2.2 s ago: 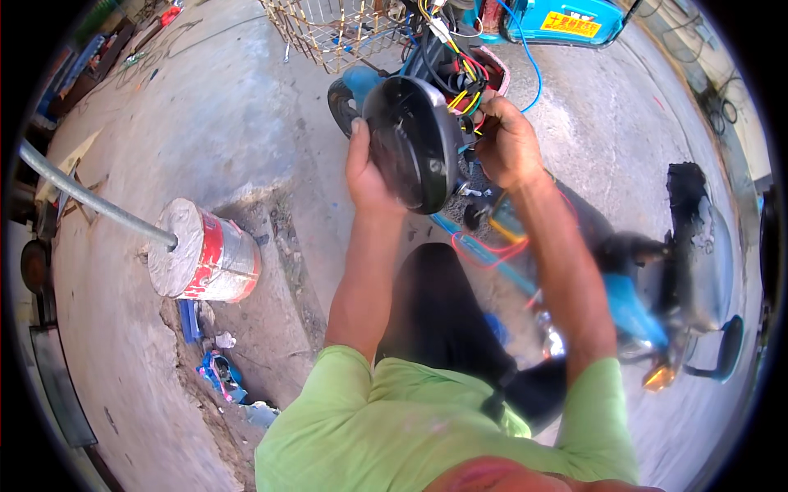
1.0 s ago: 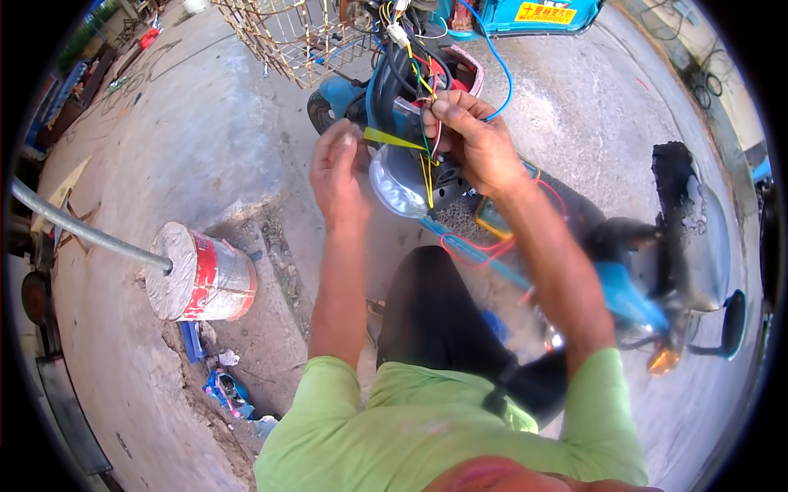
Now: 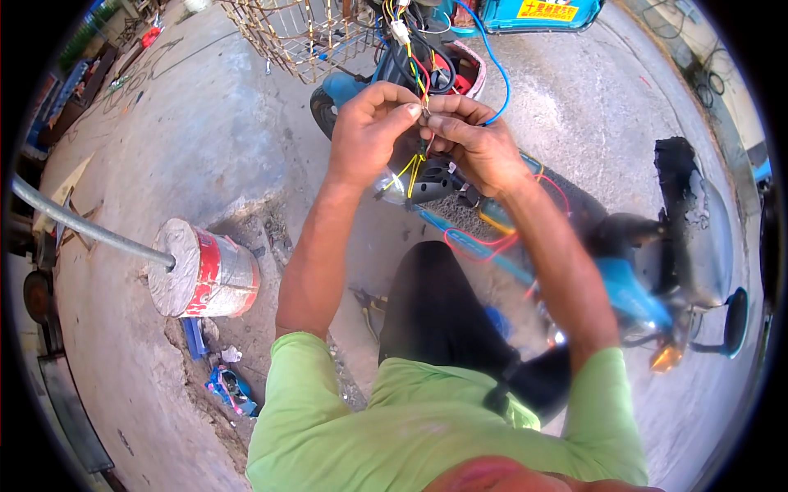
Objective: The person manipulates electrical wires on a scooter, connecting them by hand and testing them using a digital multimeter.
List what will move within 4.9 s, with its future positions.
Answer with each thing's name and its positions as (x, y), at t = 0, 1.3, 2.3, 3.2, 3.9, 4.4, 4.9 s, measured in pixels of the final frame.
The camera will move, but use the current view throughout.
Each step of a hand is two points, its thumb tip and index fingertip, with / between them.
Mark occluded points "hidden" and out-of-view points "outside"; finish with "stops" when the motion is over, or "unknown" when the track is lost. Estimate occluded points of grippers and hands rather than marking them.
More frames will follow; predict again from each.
left hand: (415, 108)/(418, 104) (408, 118)/(413, 104) (430, 94)/(427, 89) (432, 106)/(442, 94) (429, 120)/(426, 113) (412, 125)/(410, 123) (412, 122)/(409, 116)
right hand: (432, 117)/(423, 110) (418, 122)/(417, 114) (423, 120)/(423, 114) (429, 127)/(426, 118) (437, 120)/(435, 112) (448, 121)/(441, 112) (447, 129)/(440, 119)

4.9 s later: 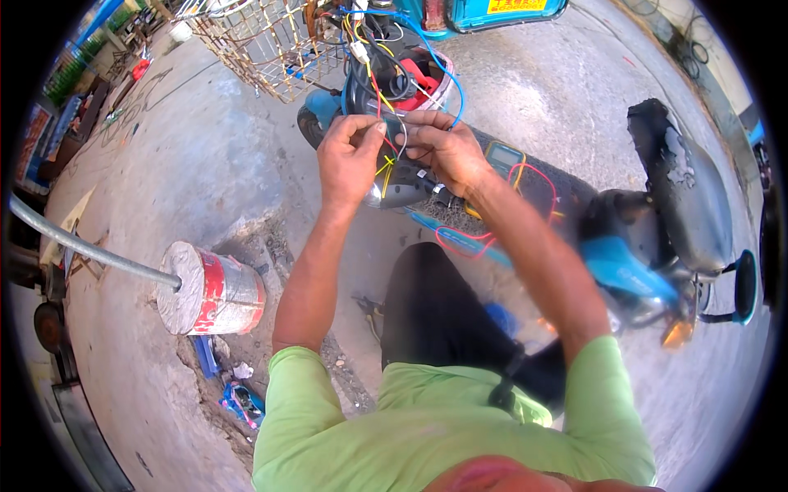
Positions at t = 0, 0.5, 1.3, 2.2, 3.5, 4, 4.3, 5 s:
bundle of multicolored wires: (389, 114) (401, 114) (415, 112) stops
yellow and green digital multimeter: (501, 170) (501, 170) (501, 170) (502, 178) (551, 223) (560, 244) (549, 241) (545, 238)
red-tipped test probe with red lead: hidden (561, 222) (550, 238) (677, 351) (579, 268) (585, 267) (577, 269) hidden
grey test probe with black lead: hidden hidden (544, 243) (675, 353) (562, 272) hidden hidden hidden
left hand: (380, 127)/(377, 122) (372, 122)/(374, 125) (345, 118)/(341, 114) (505, 218)/(505, 182) (525, 267)/(539, 227) (540, 276)/(546, 250) (533, 256)/(528, 243) (541, 271)/(534, 259)
right hand: (414, 129)/(407, 120) (451, 183)/(441, 175) (538, 250)/(552, 228) (676, 362)/(667, 346) (544, 278)/(537, 265) (552, 266)/(543, 269) (542, 267)/(537, 262) (531, 284)/(534, 263)

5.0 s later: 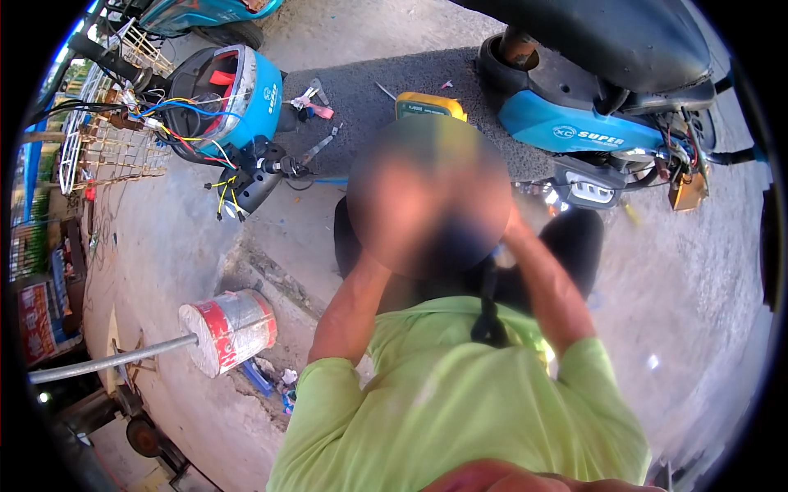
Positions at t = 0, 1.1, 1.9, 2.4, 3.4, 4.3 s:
yellow and green digital multimeter: (430, 141) (427, 155) (437, 168) (428, 181) (433, 180) (439, 175)
red-tipped test probe with red lead: hidden hidden (483, 163) (464, 183) (463, 172) (477, 171)
left hand: (444, 181)/(431, 171) (437, 197)/(440, 178) (403, 171)/(403, 141) (397, 185)/(403, 154) (415, 194)/(403, 151) (426, 184)/(415, 145)
right hand: (448, 198)/(446, 170) (459, 191)/(451, 176) (468, 175)/(450, 174) (454, 200)/(446, 186) (464, 187)/(450, 174) (471, 181)/(462, 180)

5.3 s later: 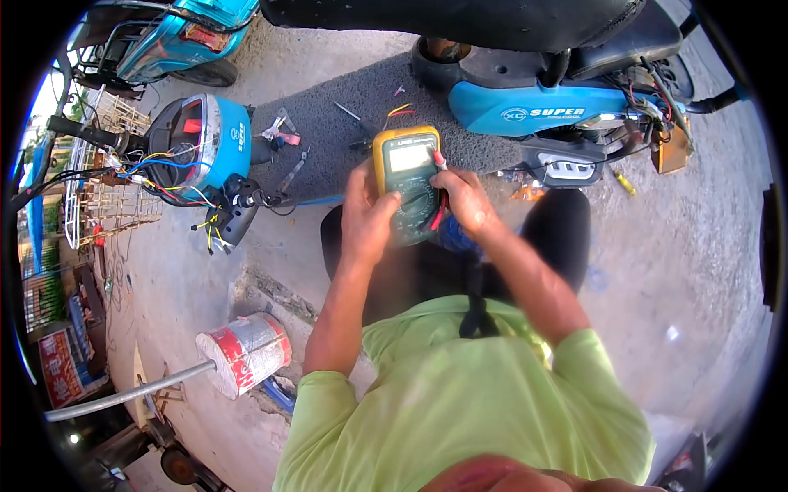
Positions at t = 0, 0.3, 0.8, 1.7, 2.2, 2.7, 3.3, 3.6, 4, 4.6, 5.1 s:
yellow and green digital multimeter: (410, 184) (406, 183) (384, 168) (348, 131) (364, 137) stops
red-tipped test probe with red lead: (441, 164) (439, 163) (465, 166) (682, 114) (687, 171) (717, 165) (709, 112) (695, 107) (677, 95) (668, 96) (668, 102)
grey test probe with black lead: hidden hidden hidden (661, 92) (656, 116) (642, 121) (630, 30) (633, 45) (630, 45) (616, 57) (620, 105)
white connector with red and blue wires: hidden hidden hidden hidden (641, 77) (641, 77) (641, 77) (643, 78) (632, 71) (624, 74) (628, 77)
left hand: (394, 195)/(380, 157) (390, 195)/(376, 154) (366, 174)/(356, 141) (330, 130)/(325, 118) (482, 145)/(491, 118) (641, 110)/(650, 76) (654, 57)/(651, 69) (657, 68)/(656, 73) (653, 76)/(652, 73) (639, 75)/(638, 67) (644, 103)/(643, 90)
right hand: (434, 177)/(425, 182) (431, 176)/(422, 184) (451, 183)/(444, 174) (682, 127)/(685, 105) (670, 171)/(672, 142) (721, 178)/(700, 143) (711, 131)/(701, 108) (683, 120)/(681, 106) (671, 107)/(666, 92) (661, 108)/(654, 91) (664, 114)/(657, 107)

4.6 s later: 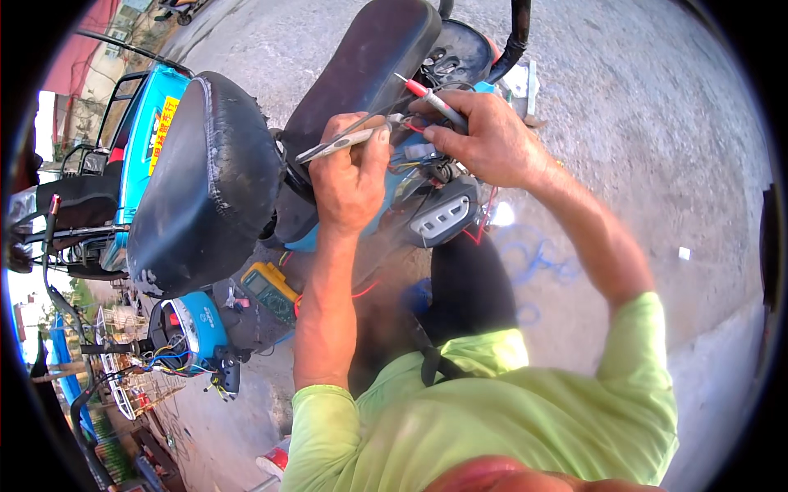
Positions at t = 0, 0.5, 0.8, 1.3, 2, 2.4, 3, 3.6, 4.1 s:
red-tipped test probe with red lead: (438, 106) (440, 114) (442, 109) (561, 135) (482, 68) (473, 65) (479, 61) (504, 53) (511, 51)
grey test probe with black lead: (345, 143) (369, 189) (366, 192) (385, 193) (394, 187) (398, 183) (424, 164) (430, 147) hidden
left hand: (380, 131)/(380, 119) (402, 154)/(390, 144) (402, 157)/(389, 147) (410, 156)/(398, 147) (405, 155)/(397, 147) (407, 153)/(400, 145) (421, 152)/(395, 149) (428, 148)/(406, 142) (426, 155)/(408, 145)
right hand: (432, 132)/(424, 115) (435, 138)/(435, 129) (452, 133)/(449, 126) (557, 158)/(545, 102) (463, 85)/(427, 67) (435, 95)/(430, 99) (464, 83)/(446, 85) (483, 77)/(463, 75) (485, 77)/(472, 80)

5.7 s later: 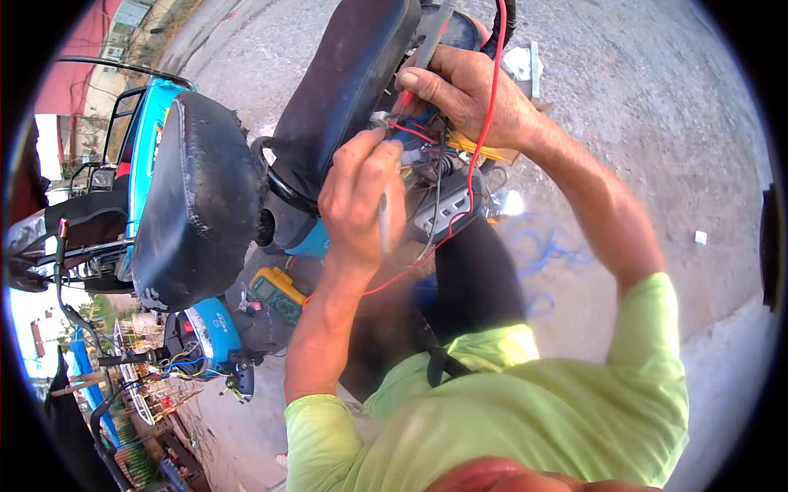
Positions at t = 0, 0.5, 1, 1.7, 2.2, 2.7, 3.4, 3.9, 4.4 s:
red-tipped test probe with red lead: (425, 55) (426, 61) (417, 125) (411, 125) (383, 90) (378, 98) (391, 100) (483, 50) (451, 72)
grey test probe with black lead: (385, 216) (370, 214) (371, 208) (332, 196) (325, 194) (326, 191) (368, 183) (376, 181) (379, 179)
white connector with red and blue wires: (382, 119) (377, 123) (378, 121) (375, 123) (367, 113) hidden hidden (372, 116) (369, 120)
left hand: (388, 161)/(395, 145) (379, 166)/(381, 152) (381, 162)/(380, 148) (368, 160)/(365, 145) (356, 156)/(346, 134) (360, 148)/(351, 134) (381, 144)/(371, 133) stops
right hand: (405, 78)/(417, 96) (416, 97)/(410, 107) (399, 119)/(389, 107) (390, 120)/(388, 109) (374, 100)/(384, 95) (379, 107)/(386, 97) (380, 112)/(388, 102) (408, 56)/(405, 75) (401, 108)/(393, 93)

